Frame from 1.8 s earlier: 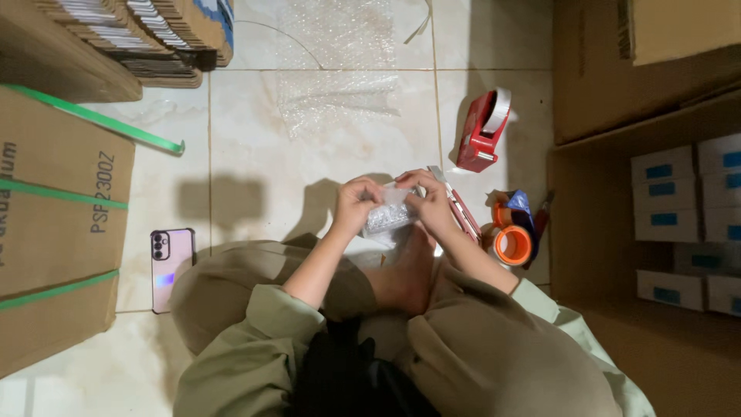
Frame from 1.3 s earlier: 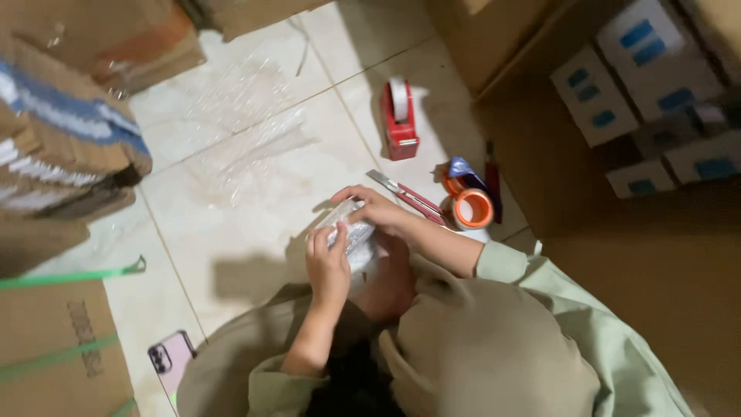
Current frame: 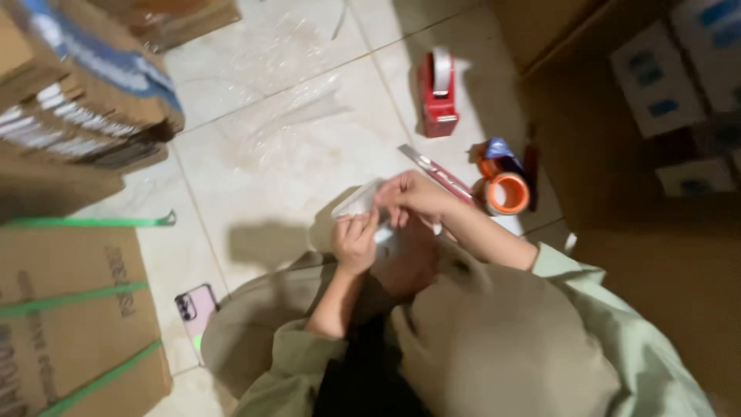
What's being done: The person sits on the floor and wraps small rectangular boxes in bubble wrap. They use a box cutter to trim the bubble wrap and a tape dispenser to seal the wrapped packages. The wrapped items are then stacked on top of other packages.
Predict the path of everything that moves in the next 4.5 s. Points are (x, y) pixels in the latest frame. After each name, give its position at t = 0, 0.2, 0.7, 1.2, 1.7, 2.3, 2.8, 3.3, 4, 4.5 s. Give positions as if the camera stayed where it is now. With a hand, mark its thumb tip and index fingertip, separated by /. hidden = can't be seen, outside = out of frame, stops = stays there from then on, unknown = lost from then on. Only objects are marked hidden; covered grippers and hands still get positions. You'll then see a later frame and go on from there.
small bubble-wrapped package: (364, 208) (362, 207) (365, 205) (366, 205) (374, 186) (386, 220) (378, 208) (374, 192) (373, 188) (365, 176)
left hand: (370, 226)/(376, 213) (370, 223)/(380, 222) (375, 220)/(371, 229) (372, 214)/(344, 205) (384, 228)/(334, 194) (389, 247)/(357, 192) (383, 239)/(340, 183) (375, 220)/(330, 194) (378, 218)/(346, 199) (366, 205)/(336, 184)
right hand: (380, 197)/(380, 200) (366, 210)/(373, 221) (371, 216)/(398, 216) (403, 218)/(405, 216) (394, 214)/(396, 184) (394, 188)/(390, 189) (376, 246)/(395, 236) (432, 181)/(426, 136) (381, 233)/(374, 199) (383, 207)/(390, 164)

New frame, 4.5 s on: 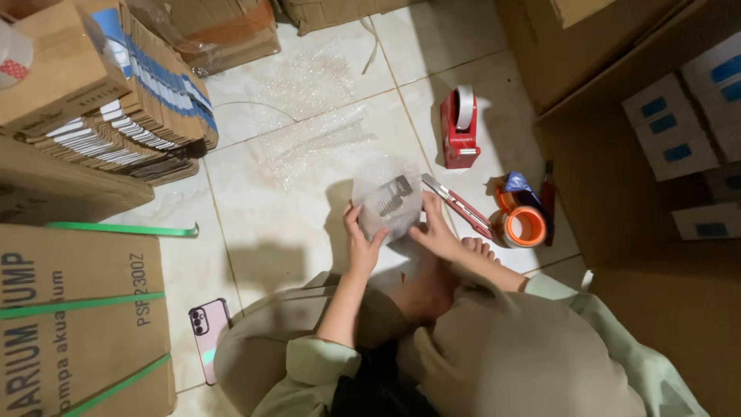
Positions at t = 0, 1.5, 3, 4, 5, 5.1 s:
small bubble-wrapped package: (388, 199) (390, 223) (393, 217) (385, 215) (380, 227) (376, 229)
orange and blue handheld tape dispenser: (520, 212) (520, 212) (520, 212) (520, 212) (421, 230) (421, 230)
left hand: (387, 226)/(359, 205) (389, 223)/(390, 203) (392, 237)/(404, 226) (379, 226)/(373, 209) (411, 257)/(395, 191) (396, 255)/(381, 191)
right hand: (404, 230)/(413, 189) (396, 221)/(404, 211) (417, 205)/(416, 204) (527, 221)/(544, 190) (436, 258)/(406, 222) (437, 256)/(407, 218)

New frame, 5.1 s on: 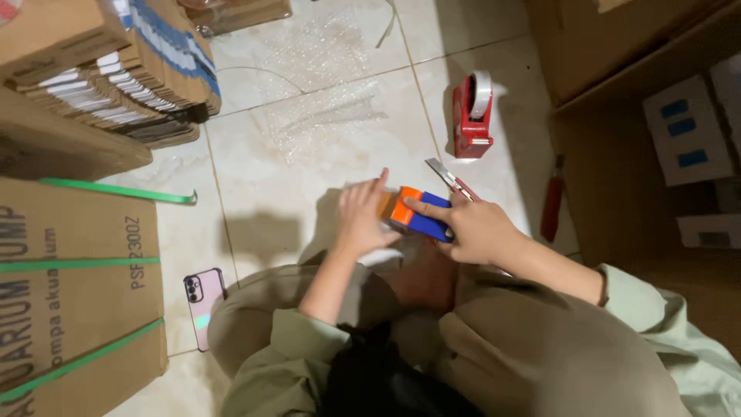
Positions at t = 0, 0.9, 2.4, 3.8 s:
small bubble-wrapped package: (377, 211) (339, 198) (320, 198) (343, 180)
orange and blue handheld tape dispenser: (424, 215) (413, 220) (385, 219) (507, 196)
left hand: (396, 239)/(387, 173) (382, 232)/(387, 198) (367, 238)/(375, 186) (311, 180)/(309, 151)
right hand: (438, 244)/(411, 202) (427, 247)/(405, 206) (398, 245)/(376, 208) (502, 198)/(499, 157)

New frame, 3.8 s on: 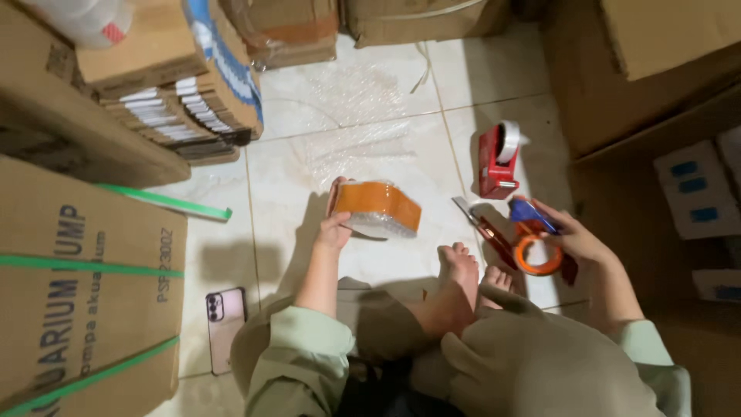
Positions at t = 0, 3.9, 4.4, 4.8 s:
right hand: (529, 240)/(527, 200) outside outside outside

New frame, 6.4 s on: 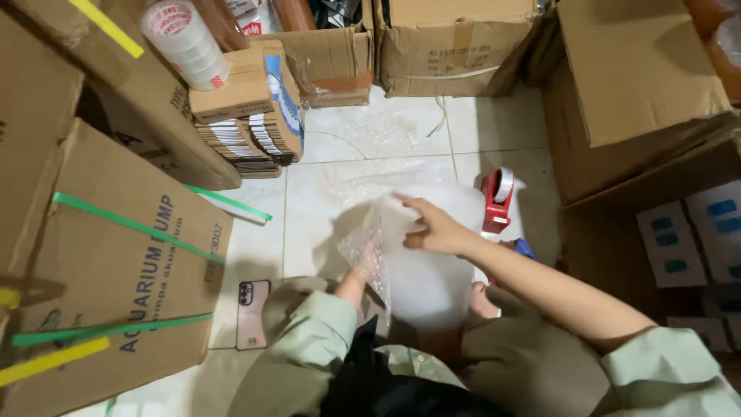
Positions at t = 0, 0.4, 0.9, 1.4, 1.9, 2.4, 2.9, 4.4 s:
roll of bubble wrap: (431, 253) (436, 229) (430, 236) (417, 230) (401, 221) (410, 206) (406, 188) (387, 134)
loose bubble wrap scraps: (376, 156) (376, 156) (373, 157) outside outside outside hidden hidden
left hand: (389, 237)/(389, 226) (378, 265)/(347, 245) (398, 247)/(385, 232) (401, 252)/(393, 235) (398, 241)/(388, 226) (377, 216)/(359, 207) (400, 238)/(395, 224) (442, 279)/(445, 279)
right hand: (408, 247)/(393, 201) (391, 244)/(363, 243) (409, 175)/(395, 161) (367, 2)/outside (320, 41)/(328, 12) (382, 136)/(377, 120) (414, 206)/(407, 194) (476, 247)/(470, 237)

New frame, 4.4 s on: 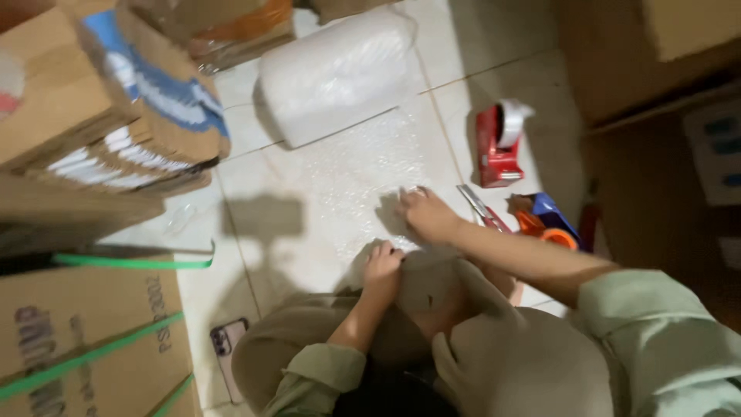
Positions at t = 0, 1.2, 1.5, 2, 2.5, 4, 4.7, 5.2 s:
small white printed product box: hidden hidden (655, 129) (350, 217) (289, 236) (285, 233) (285, 233) (331, 275)
left hand: (395, 265)/(398, 261) (374, 297)/(373, 291) (360, 305)/(361, 299) (380, 271)/(323, 251) (298, 265)/(264, 253) (341, 297)/(338, 290) (378, 334)/(382, 342) (391, 343)/(388, 346)
right hand: (407, 222)/(394, 215) (653, 120)/(698, 123) (610, 142)/(651, 133) (369, 217)/(380, 174) (290, 258)/(299, 217) (358, 305)/(334, 286) (362, 322)/(348, 303) (358, 287)/(305, 274)

